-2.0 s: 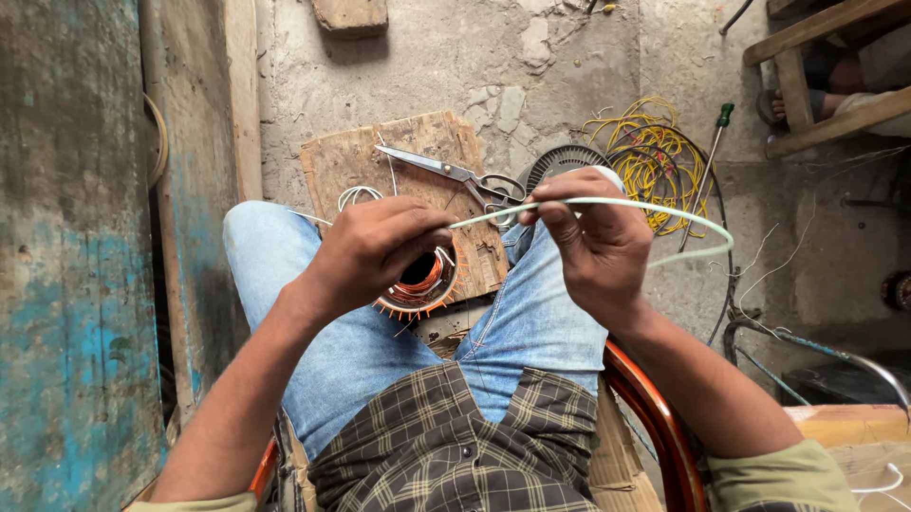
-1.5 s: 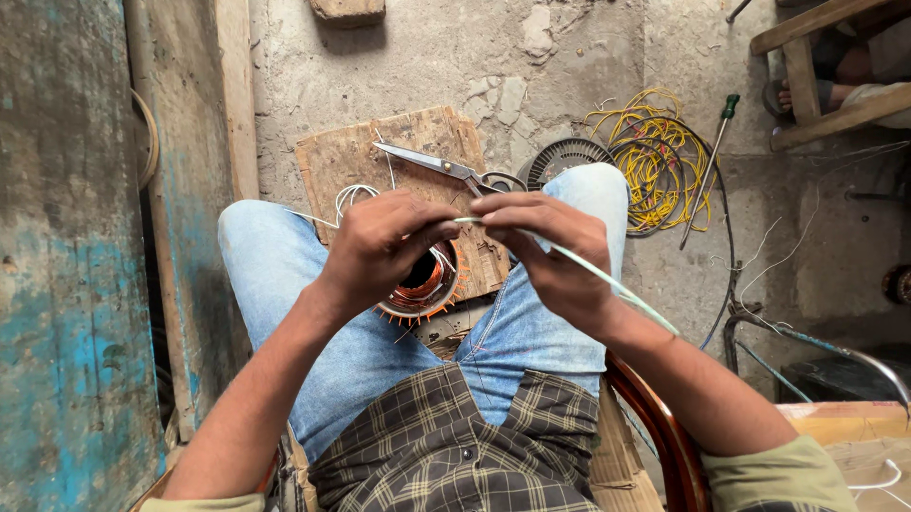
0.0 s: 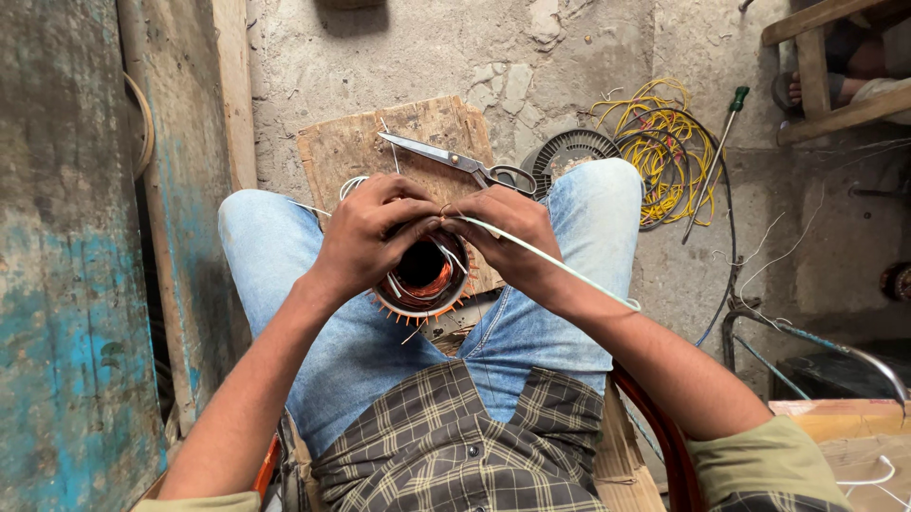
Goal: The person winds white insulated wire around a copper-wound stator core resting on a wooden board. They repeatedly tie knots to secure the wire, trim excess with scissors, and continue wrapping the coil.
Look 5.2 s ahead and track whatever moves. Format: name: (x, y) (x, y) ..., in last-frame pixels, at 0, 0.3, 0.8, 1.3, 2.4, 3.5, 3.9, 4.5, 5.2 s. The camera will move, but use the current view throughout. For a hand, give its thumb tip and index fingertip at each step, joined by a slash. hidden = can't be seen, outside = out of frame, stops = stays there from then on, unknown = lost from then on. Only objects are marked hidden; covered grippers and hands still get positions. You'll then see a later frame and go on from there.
long white insulation sleeve: (552, 260) (565, 237) (568, 254) (571, 240) (584, 308) (550, 293) (506, 279) (519, 288) (549, 321)
left hand: (433, 225)/(433, 210) (446, 228)/(444, 217) (452, 236)/(452, 227) (449, 236)/(452, 223) (440, 265)/(448, 250) stops
right hand: (448, 227)/(454, 212) (454, 226)/(459, 209) (486, 235)/(488, 219) (504, 232)/(497, 217) (531, 285)/(536, 273) (503, 345)/(502, 338) (479, 285)/(477, 251) (532, 294)/(522, 296) (562, 321)/(547, 326)

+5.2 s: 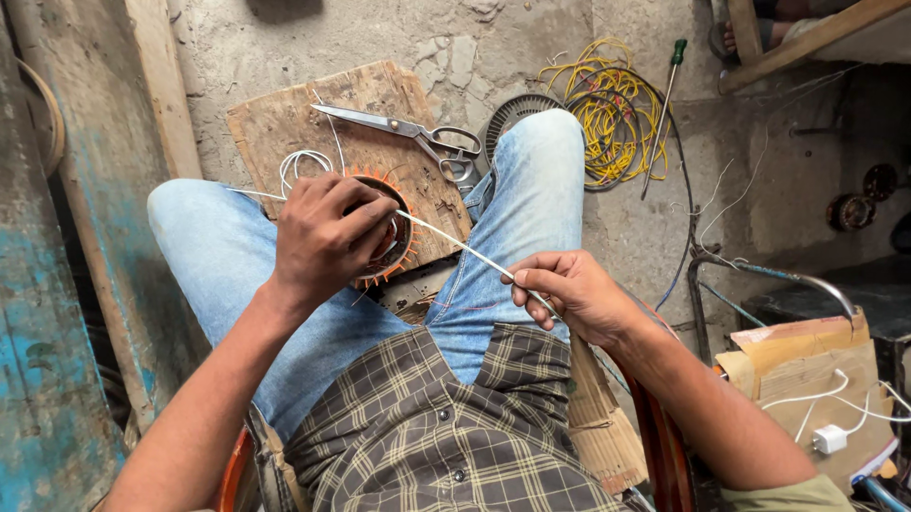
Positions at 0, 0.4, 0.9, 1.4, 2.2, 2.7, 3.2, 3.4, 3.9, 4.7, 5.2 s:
large metal scissors: (403, 128) (403, 128) (403, 128) (403, 128) (403, 128) (403, 128) (403, 128) (403, 128) (403, 128) (436, 140) (476, 350)
long white insulation sleeve: (505, 273) (507, 270) (478, 254) (499, 257) (515, 269) (537, 242) (571, 226) (570, 248) (549, 286) (452, 243) (456, 224)
left hand: (387, 224)/(391, 209) (389, 224)/(393, 207) (388, 227)/(393, 208) (387, 224)/(395, 207) (387, 223)/(391, 206) (389, 221)/(400, 202) (440, 292)/(432, 271) (431, 358)/(422, 340) (450, 406)/(447, 395) (364, 300)/(371, 294) (349, 286)/(355, 282)
right hand: (520, 273)/(506, 281) (527, 267)/(509, 279) (493, 253)/(477, 259) (511, 259)/(500, 266) (531, 269)/(521, 278) (543, 250)/(541, 252) (447, 288)/(452, 271) (451, 349)/(446, 328) (478, 404)/(465, 385) (466, 171)/(455, 125) (491, 433)/(489, 343)

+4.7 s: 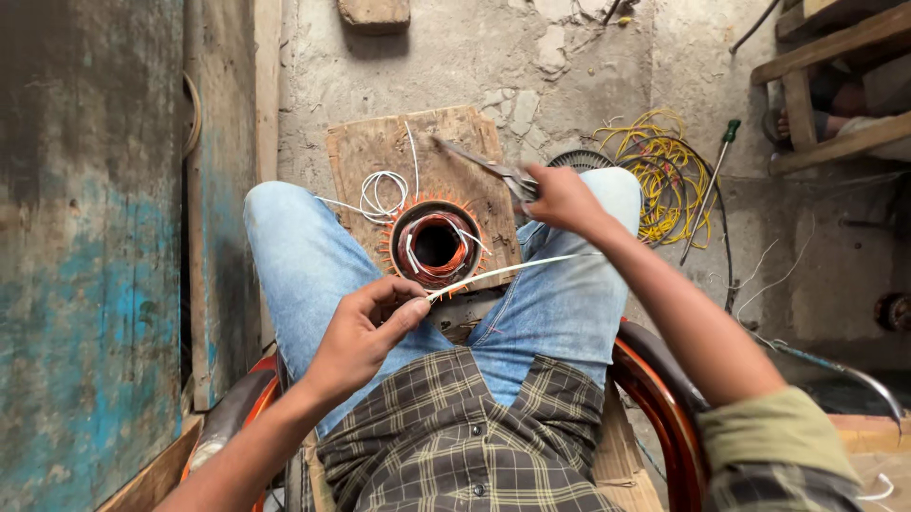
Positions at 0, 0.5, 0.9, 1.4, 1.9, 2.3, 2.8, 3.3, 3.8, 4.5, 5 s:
large metal scissors: (501, 172) (519, 370) (478, 357) (478, 382) (607, 325) (481, 163) (451, 161) stops
long white insulation sleeve: (515, 266) (523, 249) (528, 262) (532, 261) (451, 358) stops
short white insulation sleeve piece: hidden hidden hidden hidden hidden hidden (380, 360) (425, 324) (420, 327) (428, 325) (427, 322)
left hand: (422, 305)/(427, 301) (412, 290)/(416, 287) (431, 310)/(435, 305) (415, 327)/(415, 330) (268, 429)/(278, 422) (245, 370)/(230, 361) (436, 367)/(434, 347) (427, 335)/(428, 318) (418, 330)/(428, 329) (420, 328)/(437, 323) (421, 326)/(438, 321)
right hand: (523, 205)/(520, 162) (519, 455)/(526, 370) (485, 438)/(486, 363) (501, 457)/(473, 410) (575, 353)/(575, 279) (491, 205)/(496, 161) (507, 273)/(496, 268) (476, 355)/(470, 343) (481, 330)/(483, 318) (494, 310)/(497, 295) (488, 309)/(491, 293)

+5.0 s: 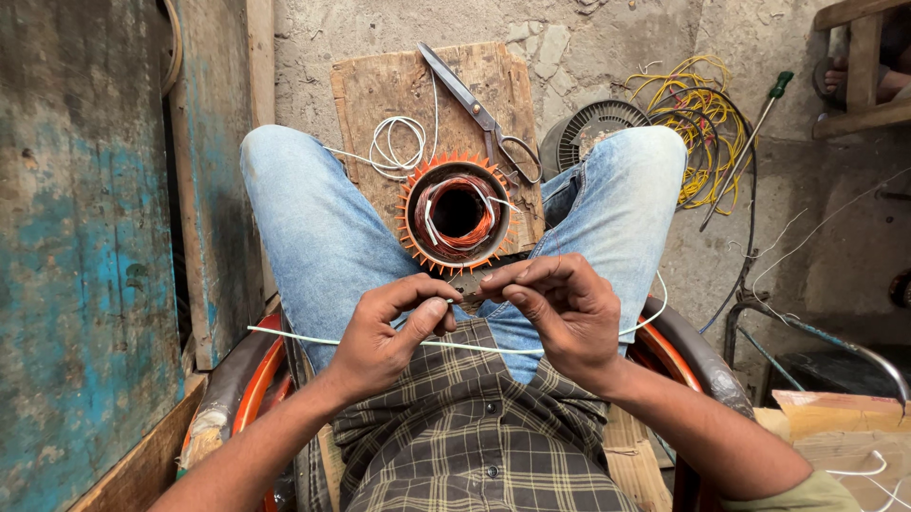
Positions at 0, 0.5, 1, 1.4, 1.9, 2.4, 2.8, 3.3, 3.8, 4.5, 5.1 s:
short white insulation sleeve piece: (446, 302) (440, 296) hidden hidden hidden hidden hidden (449, 304) (434, 301) (373, 301) (380, 304)
left hand: (439, 306)/(456, 301) (434, 298)/(452, 293) (444, 305)/(457, 295) (444, 305)/(457, 296) (446, 306)/(457, 295) (440, 301)/(452, 290) (444, 304)/(455, 292) (445, 312)/(454, 300) (433, 307)/(438, 293) (438, 310)/(439, 290) (443, 299)/(443, 285)
right hand: (515, 293)/(520, 277) (511, 296)/(516, 280) (509, 297)/(515, 282) (512, 293)/(518, 279) (506, 295)/(510, 282) (510, 292)/(516, 279) (506, 293)/(510, 279) (499, 293)/(490, 279) (500, 303)/(497, 283) (489, 298)/(486, 284) (479, 281)/(475, 267)

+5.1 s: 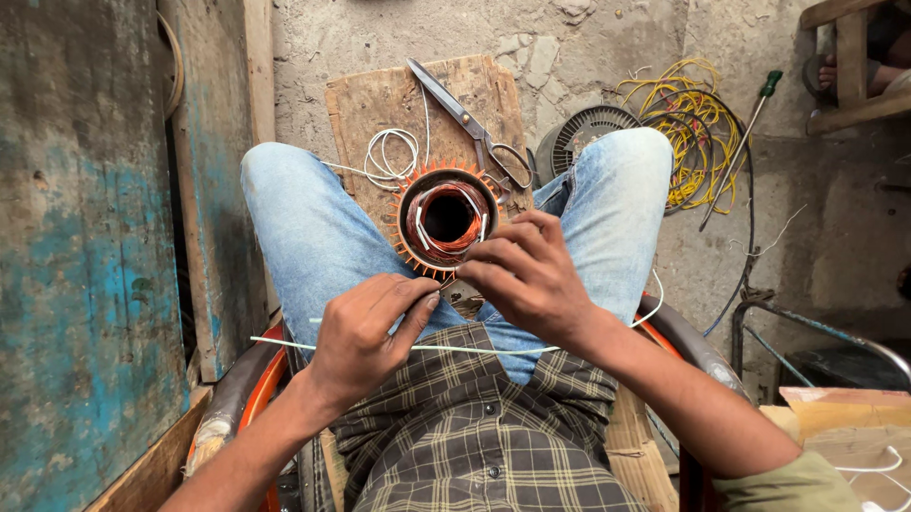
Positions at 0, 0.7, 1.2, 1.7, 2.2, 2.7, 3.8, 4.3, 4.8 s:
short white insulation sleeve piece: (373, 307) (401, 291) (404, 304) (398, 301) (396, 295) (371, 291) (434, 268) (435, 267) (442, 264)
left hand: (435, 301)/(434, 287) (434, 281)/(433, 266) (442, 287)/(443, 262) (440, 279)/(442, 259) (437, 279)/(438, 261) (425, 279)/(438, 259) (438, 275)/(434, 256) (433, 277)/(429, 260) (441, 277)/(438, 260)
right hand: (469, 283)/(464, 269) (474, 261)/(457, 252) (462, 267)/(453, 255) (455, 271)/(448, 256) (462, 271)/(449, 258) (460, 271)/(449, 258) (460, 268)/(451, 257) (455, 267)/(454, 254) (455, 267)/(457, 262)

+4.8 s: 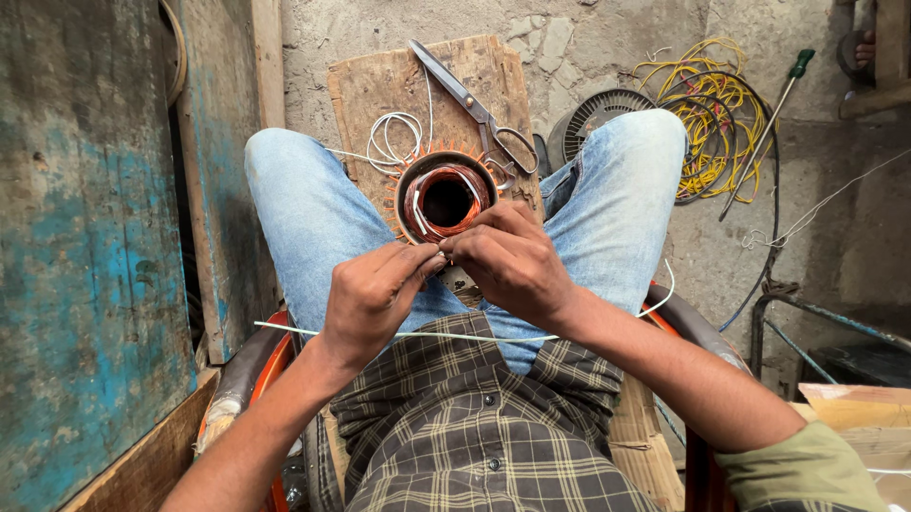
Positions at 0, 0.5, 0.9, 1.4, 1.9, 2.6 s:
short white insulation sleeve piece: (438, 252) (437, 247) (441, 251) (445, 246) (445, 250) (407, 242)
left hand: (437, 265)/(435, 248) (432, 261)/(428, 246) (438, 262)/(437, 246) (439, 259)/(436, 245) (441, 260)/(440, 245) (349, 293)/(349, 272)
right hand: (453, 255)/(454, 250) (457, 247)/(452, 233) (457, 253)/(453, 238) (463, 245)/(459, 230) (462, 250)/(456, 235) (479, 218)/(483, 207)

